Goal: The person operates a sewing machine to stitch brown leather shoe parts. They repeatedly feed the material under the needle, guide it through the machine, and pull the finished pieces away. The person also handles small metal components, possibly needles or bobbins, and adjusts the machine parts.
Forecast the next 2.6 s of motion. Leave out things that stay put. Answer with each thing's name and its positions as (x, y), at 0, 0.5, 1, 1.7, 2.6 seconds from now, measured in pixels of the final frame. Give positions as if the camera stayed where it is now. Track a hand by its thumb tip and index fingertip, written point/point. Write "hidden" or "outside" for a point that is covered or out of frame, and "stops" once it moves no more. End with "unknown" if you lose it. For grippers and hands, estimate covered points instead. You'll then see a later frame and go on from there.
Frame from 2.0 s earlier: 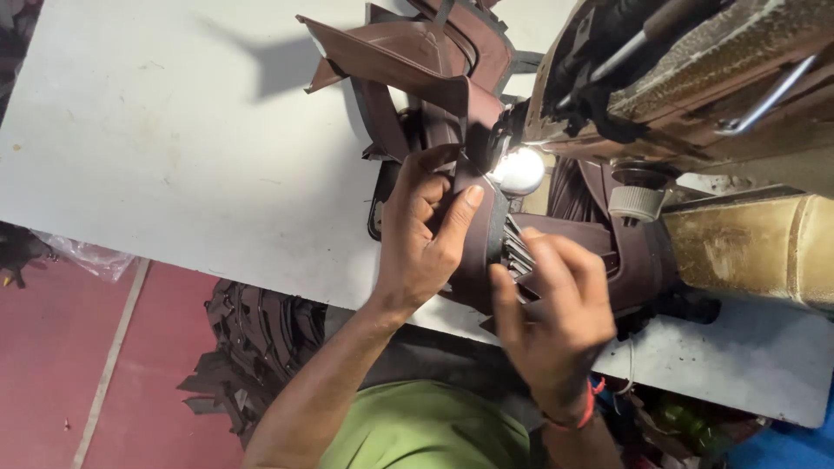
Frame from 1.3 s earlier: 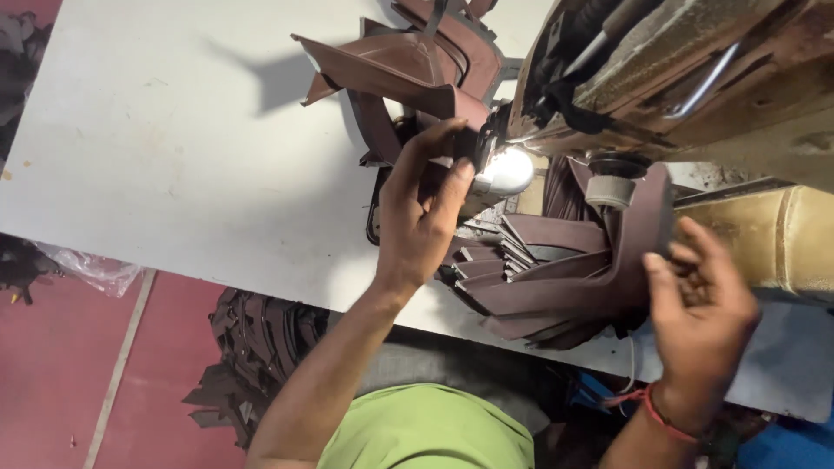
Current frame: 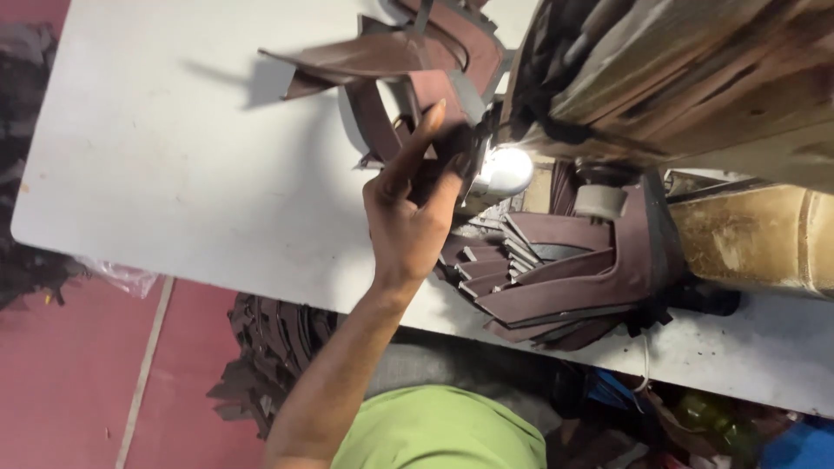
brown leather shoe upper: (391, 68) (399, 70) (367, 65) (381, 68) (381, 64)
round silver bobbin cover: (507, 169) (507, 169) (517, 164) (531, 166) (531, 166)
left hand: (458, 163)/(437, 107) (466, 159)/(446, 92) (490, 195)/(500, 118) (486, 200)/(490, 121) (482, 195)/(489, 152)

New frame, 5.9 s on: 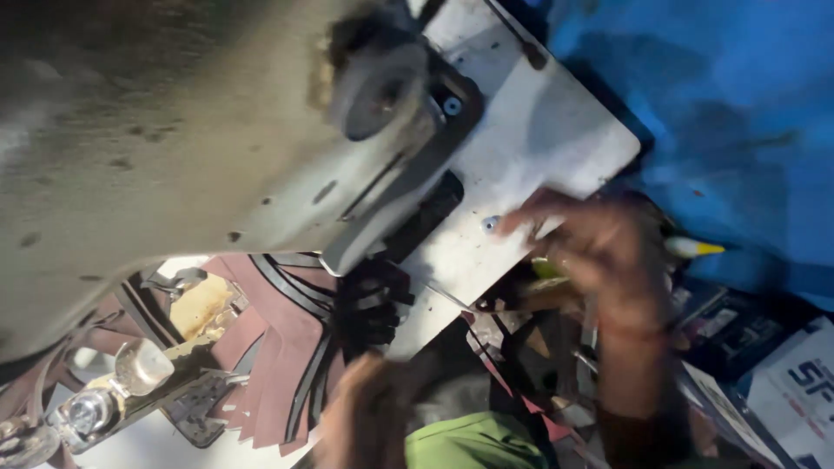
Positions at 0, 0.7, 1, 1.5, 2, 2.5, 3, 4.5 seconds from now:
right hand: (531, 252)/(503, 229) (532, 145)/(523, 132) (507, 50)/(506, 37) (486, 74)/(485, 49) (446, 62)/(457, 40) (500, 60)/(499, 51) (507, 79)/(497, 70) (488, 88)/(485, 83)

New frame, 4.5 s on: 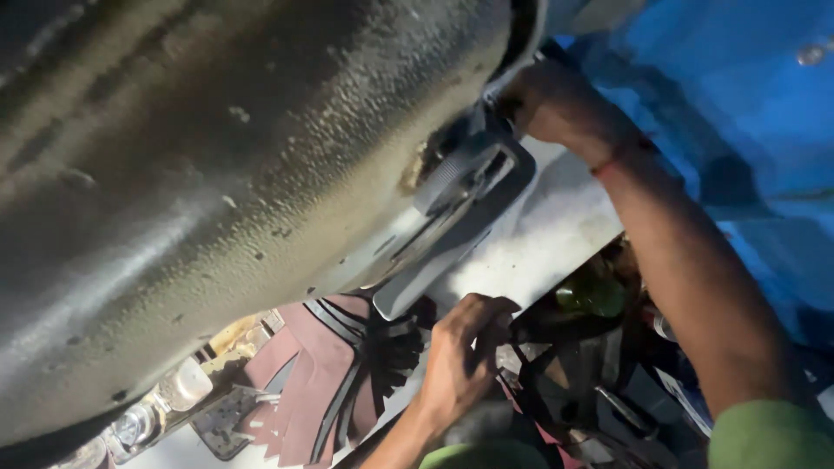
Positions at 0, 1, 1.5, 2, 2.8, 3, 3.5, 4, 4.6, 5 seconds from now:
left hand: (496, 326)/(514, 309) (538, 418)/(556, 378) (488, 422)/(505, 403) outside outside outside outside outside outside outside
right hand: (507, 109)/(504, 105) (491, 119)/(500, 93) (479, 169)/(462, 128) outside/(300, 438) outside outside outside outside outside outside

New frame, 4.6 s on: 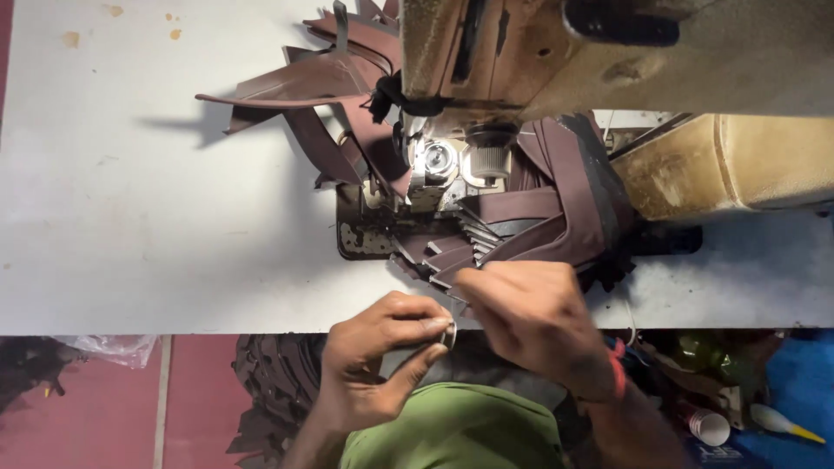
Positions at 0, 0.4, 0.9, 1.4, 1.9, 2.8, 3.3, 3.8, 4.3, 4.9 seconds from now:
brown leather shoe upper: (334, 94) (334, 94) (334, 94) (334, 94) (334, 94) (317, 103) (320, 101) (315, 103) (311, 105) (301, 96)
small metal bobbin: (448, 335) (427, 298) (433, 302) (419, 160) (441, 169) (434, 167) (434, 167) (434, 167) (424, 161) hidden
left hand: (437, 345)/(438, 321) (419, 315)/(414, 284) (421, 317)/(420, 290) (387, 273)/(386, 250) (396, 215)/(429, 159) (428, 197)/(425, 123) (434, 196)/(421, 131) (430, 197)/(427, 136) (420, 199)/(426, 135) (405, 183)/(386, 101)
right hand: (465, 320)/(460, 301) (432, 332)/(434, 321) (450, 297)/(436, 273) (425, 172)/(417, 157) (452, 180)/(439, 148) (497, 224)/(496, 196) (499, 237)/(496, 207) (491, 242)/(487, 216) (421, 175)/(428, 149) (419, 167)/(427, 144)

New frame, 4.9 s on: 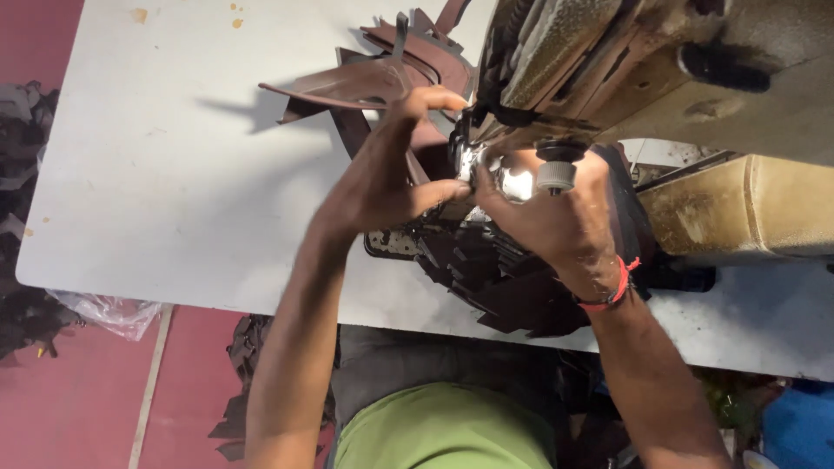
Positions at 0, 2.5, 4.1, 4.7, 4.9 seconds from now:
brown leather shoe upper: (369, 89) (373, 116) stops
round silver bobbin cover: (513, 180) (510, 200) stops
small metal bobbin: hidden (418, 303) (423, 316) (424, 347) (431, 350)
left hand: (462, 184)/(462, 104) (408, 320)/(414, 286) (412, 342)/(424, 322) (414, 362)/(418, 319) (425, 362)/(426, 322)

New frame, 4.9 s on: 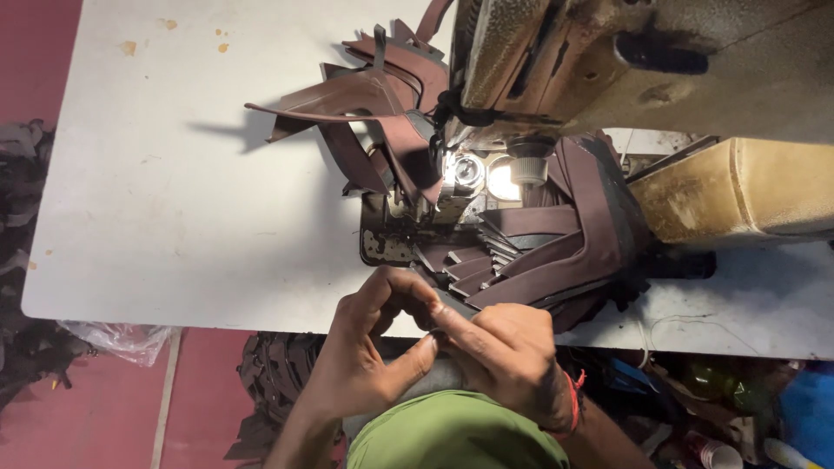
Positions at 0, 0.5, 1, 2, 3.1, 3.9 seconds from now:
small metal bobbin: (438, 331) (452, 332) (458, 328) (459, 320) (465, 312) (462, 308)
left hand: (431, 341)/(429, 300) (441, 339)/(435, 295) (448, 342)/(451, 315) (447, 339)/(452, 314) (452, 324)/(456, 303) (449, 324)/(456, 303)
right hand: (442, 339)/(439, 299) (448, 343)/(444, 294) (476, 326)/(473, 314) (477, 336)/(482, 326) (486, 319)/(482, 307) (484, 337)/(480, 321)

